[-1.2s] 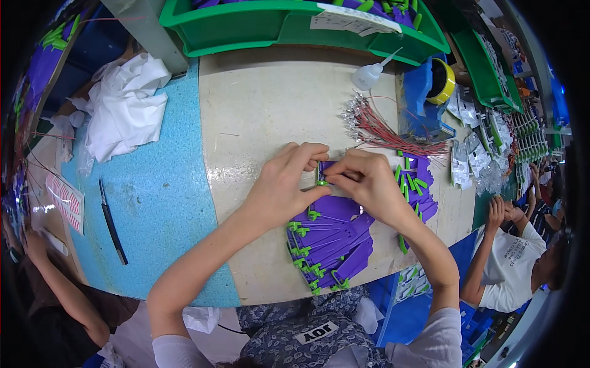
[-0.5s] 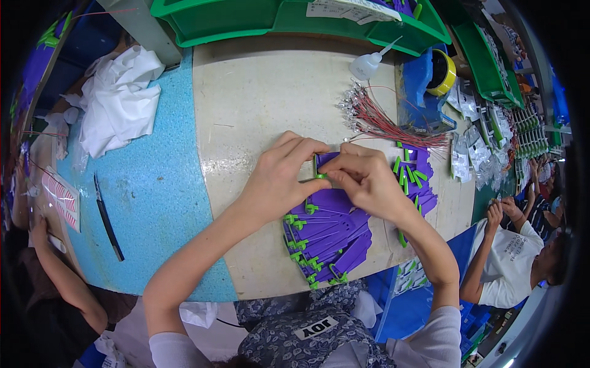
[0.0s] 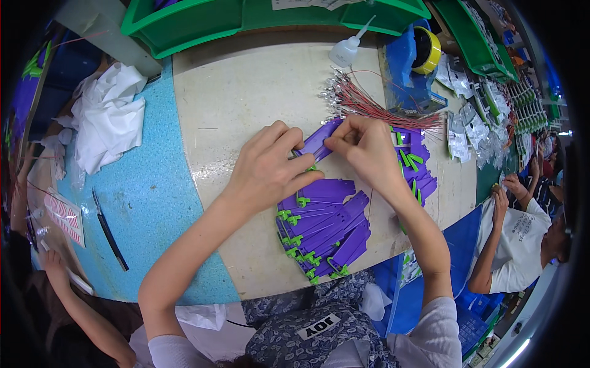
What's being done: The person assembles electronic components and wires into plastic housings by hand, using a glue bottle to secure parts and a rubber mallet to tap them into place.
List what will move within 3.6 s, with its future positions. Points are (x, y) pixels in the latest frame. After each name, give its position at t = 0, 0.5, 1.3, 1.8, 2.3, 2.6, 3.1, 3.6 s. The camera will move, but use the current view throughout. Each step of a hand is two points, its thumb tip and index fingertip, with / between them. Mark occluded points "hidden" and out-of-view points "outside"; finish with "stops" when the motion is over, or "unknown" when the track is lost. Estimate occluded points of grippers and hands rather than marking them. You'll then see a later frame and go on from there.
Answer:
purple plastic housing with green clip: (318, 144) (324, 141) (326, 139) (308, 152) (310, 137) (300, 119) stops
purple plastic housing with green clip: (327, 190) (327, 190) (327, 190) (327, 190) (325, 176) (325, 166) (312, 158) (319, 154)
left hand: (314, 177)/(305, 163) (312, 175)/(329, 137) (314, 176)/(324, 134) (314, 172)/(310, 124) (301, 191)/(305, 172) (304, 180)/(308, 160) (307, 178)/(307, 140) (311, 178)/(306, 139)
right hand: (334, 141)/(340, 142) (438, 87)/(433, 97) (330, 163)/(320, 152) (320, 154)/(325, 156) (336, 118)/(336, 114) (332, 119)/(331, 112) (319, 161)/(320, 151) (322, 168)/(310, 162)

